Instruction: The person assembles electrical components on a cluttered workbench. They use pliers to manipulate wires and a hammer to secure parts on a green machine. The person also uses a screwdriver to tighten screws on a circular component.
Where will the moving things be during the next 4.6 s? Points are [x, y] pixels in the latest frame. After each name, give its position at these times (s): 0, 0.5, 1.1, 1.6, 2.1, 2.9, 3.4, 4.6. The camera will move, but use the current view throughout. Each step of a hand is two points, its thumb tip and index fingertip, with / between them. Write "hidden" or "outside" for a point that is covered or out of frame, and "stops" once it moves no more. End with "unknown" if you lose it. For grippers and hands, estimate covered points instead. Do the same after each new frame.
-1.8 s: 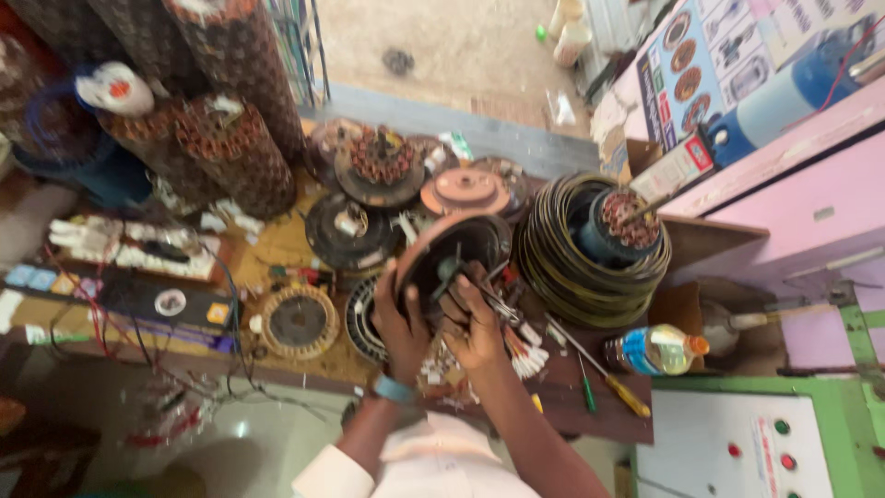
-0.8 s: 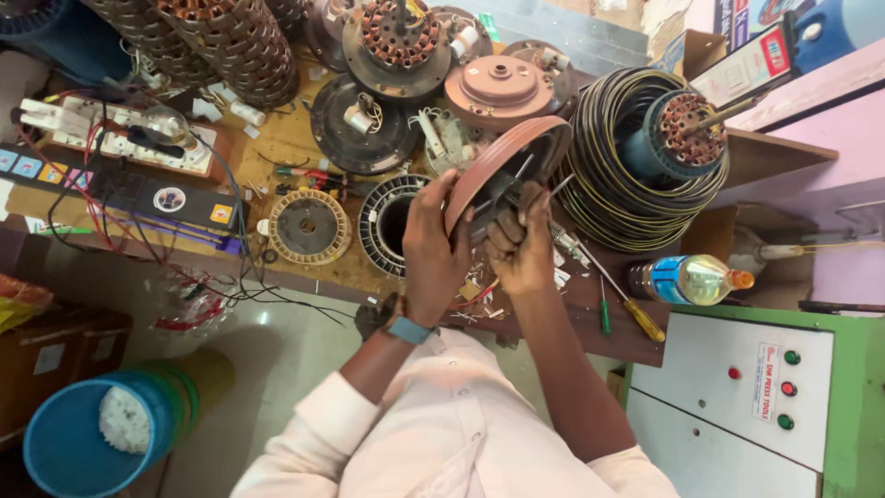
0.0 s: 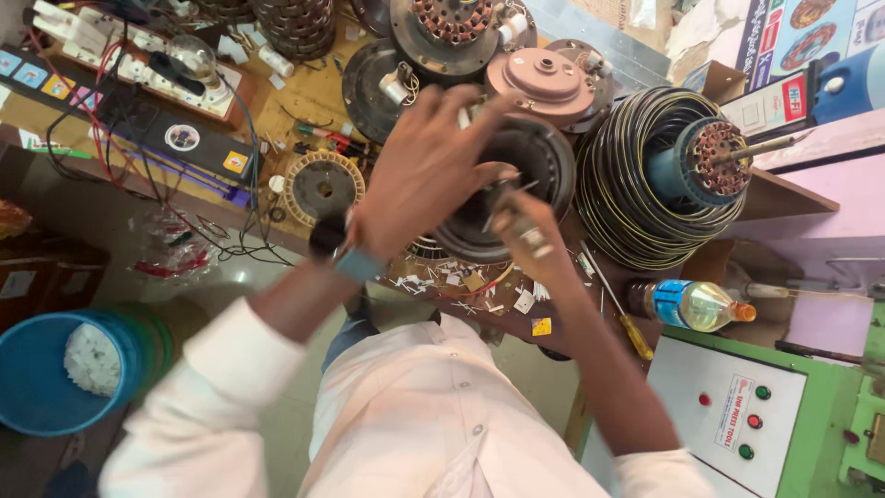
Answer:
round reddish-brown fan motor cover: [505, 187] [483, 220] [509, 156] [483, 180] [447, 199] stops
metal bearing puller with cross handles: [519, 219] [484, 261] [535, 195] [508, 190] [453, 199] [447, 185] [384, 173] [307, 106]
dark metal tool with shiny socket end: hidden hidden hidden hidden [534, 212] [549, 260] [569, 252] [546, 228]
left hand: [497, 182]/[504, 107] [460, 210]/[492, 170] [479, 171]/[462, 115] [446, 158]/[444, 100] [447, 220]/[436, 156] [441, 163]/[437, 166] [340, 142]/[367, 149] [316, 118]/[324, 85]
right hand: [495, 216]/[491, 213] [477, 269]/[472, 256] [556, 183]/[526, 206] [494, 184]/[496, 192] [518, 209]/[540, 181] [550, 252]/[566, 218] [576, 253]/[587, 228] [453, 298]/[452, 265]

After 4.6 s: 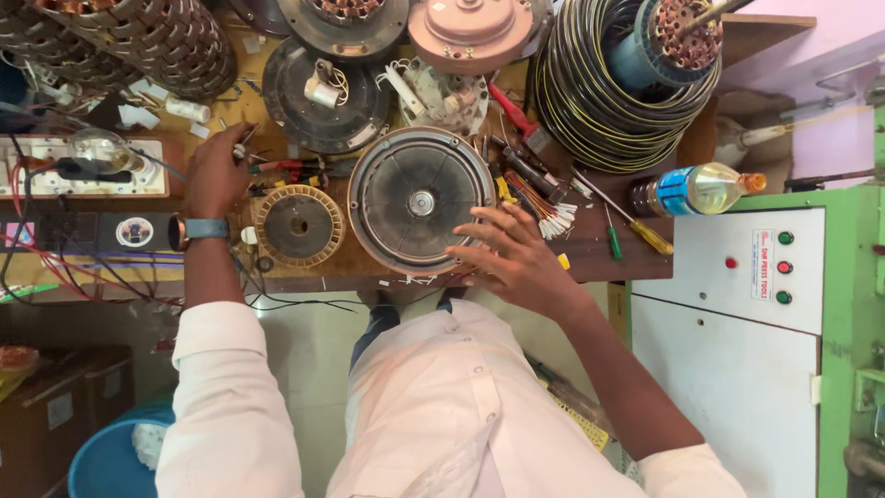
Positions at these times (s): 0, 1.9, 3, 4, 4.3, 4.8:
round reddish-brown fan motor cover: [422, 202] [825, 319] [404, 379] [625, 266] [743, 304] [717, 308]
red-handled paintbrush: [526, 127] hidden [560, 134] [822, 361] [637, 364] [664, 388]
left hand: [256, 151]/[248, 112] [560, 250]/[577, 230] [393, 445]/[373, 406] [576, 264]/[568, 218] [700, 289]/[708, 238] [657, 313]/[672, 272]
right hand: [467, 281]/[454, 251] [807, 355]/[811, 345] [543, 149]/[538, 143] [791, 361]/[810, 370] [602, 365]/[611, 362] [621, 360]/[628, 357]

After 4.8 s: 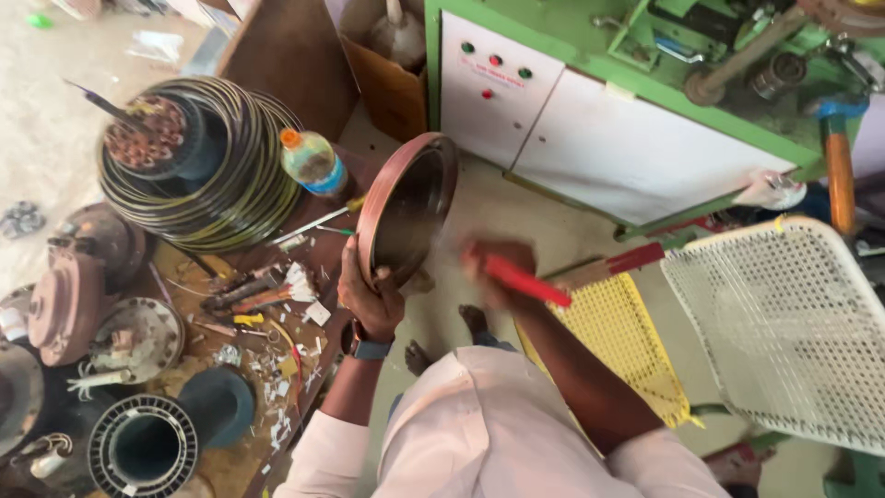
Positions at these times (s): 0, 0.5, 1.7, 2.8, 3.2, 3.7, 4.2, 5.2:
round reddish-brown fan motor cover: [408, 210] [423, 232] [126, 475] [137, 450] stops
red-handled paintbrush: [498, 268] [495, 276] [327, 229] stops
small steel ball bearing: hidden hidden hidden [293, 350] [311, 355] [329, 343] stops
small clear plastic wrapper: hidden hidden hidden [294, 354] [316, 357] [335, 346] stops
left hand: [386, 267]/[352, 237] [399, 285]/[370, 265] outside [289, 393]/[292, 381] [308, 354]/[301, 352] [328, 342]/[310, 334] [333, 337]/[329, 334] [323, 342]/[320, 342]
right hand: [468, 282]/[468, 275] [489, 259]/[486, 260] [231, 342]/[224, 335] [289, 348]/[278, 343] [309, 342]/[307, 341] [322, 330]/[324, 331] [326, 338]/[307, 323] [334, 334]/[334, 328]

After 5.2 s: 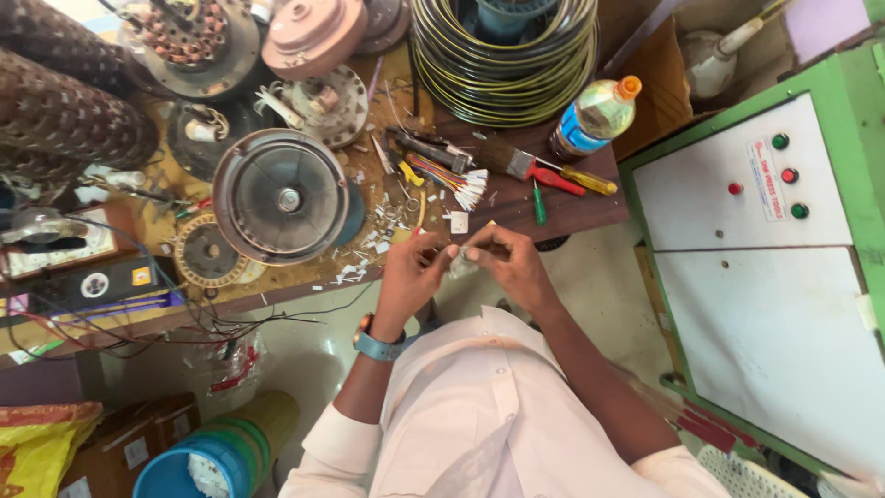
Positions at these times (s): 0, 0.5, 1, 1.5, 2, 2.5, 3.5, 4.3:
round reddish-brown fan motor cover: [282, 196] [282, 196] [282, 196] [282, 196] [282, 196] [282, 196] [255, 204] [254, 293]
small steel ball bearing: [462, 256] [487, 235] [510, 218] [540, 225] [571, 233] hidden hidden hidden
small clear plastic wrapper: [460, 266] [451, 255] [442, 245] hidden hidden hidden hidden hidden
green-handled screwdriver: [538, 201] [538, 201] [538, 201] [538, 201] [599, 208] [597, 207] [530, 193] [530, 193]
left hand: [457, 253]/[452, 250] [480, 273]/[491, 253] [419, 240]/[419, 233] [360, 292]/[363, 297] [373, 310]/[365, 304] [400, 290]/[400, 285] [261, 255]/[231, 243] [259, 338]/[222, 320]
right hand: [469, 256]/[470, 250] [492, 215]/[492, 222] [507, 200]/[507, 205] [498, 201]/[504, 184] [584, 215]/[580, 202] [572, 200]/[587, 211] [557, 190]/[546, 199] [560, 249]/[552, 258]

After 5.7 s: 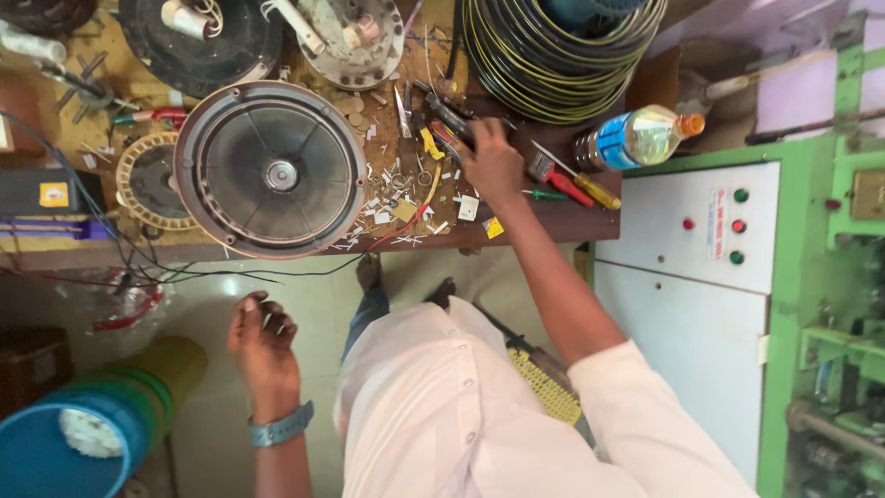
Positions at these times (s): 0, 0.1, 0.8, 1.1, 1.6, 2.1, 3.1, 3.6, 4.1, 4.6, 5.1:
small steel ball bearing: hidden hidden hidden hidden [502, 259] [590, 274] [725, 353] outside outside outside outside
small yellow-handled cutter: [430, 144] [430, 144] [430, 144] [478, 119] [476, 137] [476, 137] hidden hidden hidden hidden hidden
dark metal tool with shiny socket end: [449, 118] [445, 112] [481, 129] [481, 129] [481, 129] [481, 129] hidden hidden hidden hidden hidden
left hand: [246, 306]/[259, 301] [234, 319]/[245, 315] [239, 293]/[255, 293] [243, 300]/[257, 298] [384, 237]/[393, 207] [360, 206]/[359, 198] [654, 257]/[664, 240] outside outside outside [800, 360]/[809, 338]
right hand: [458, 150]/[472, 130] [451, 138]/[469, 114] [435, 162]/[446, 137] [482, 126]/[495, 122] [513, 270]/[501, 241] [585, 275]/[574, 258] [724, 366]/[693, 346] outside outside outside outside

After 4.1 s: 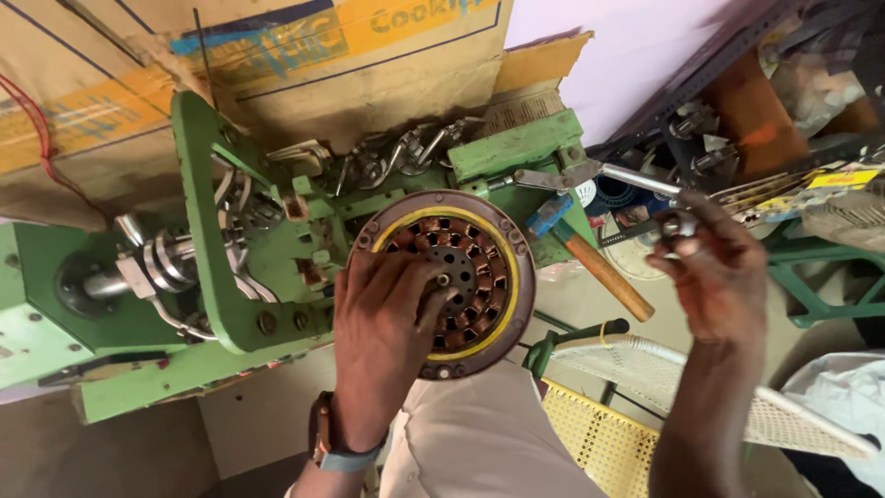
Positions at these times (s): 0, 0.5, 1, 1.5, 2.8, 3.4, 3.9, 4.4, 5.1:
small steel ball bearing: [676, 228] [439, 282] [444, 275] [442, 276] [442, 276] [442, 276] [442, 276] hidden hidden
blue-headed hammer with wooden handle: [578, 246] [578, 246] [578, 246] [578, 246] [688, 256] [708, 258] [680, 238] [529, 277] [530, 278]
left hand: [440, 292]/[434, 270] [358, 381]/[318, 344] [344, 451]/[320, 415] [314, 422]/[302, 401] [412, 258]/[401, 219] [406, 292]/[398, 236] [433, 308]/[415, 237] [446, 282]/[428, 243] [445, 286]/[431, 250]
right hand: [680, 242]/[685, 201] [459, 300]/[436, 256] [462, 281]/[455, 239] [596, 199]/[604, 197] [706, 237]/[681, 213] [731, 245]/[706, 233] [659, 264]/[722, 158] [516, 274]/[490, 198] [533, 268]/[513, 205]

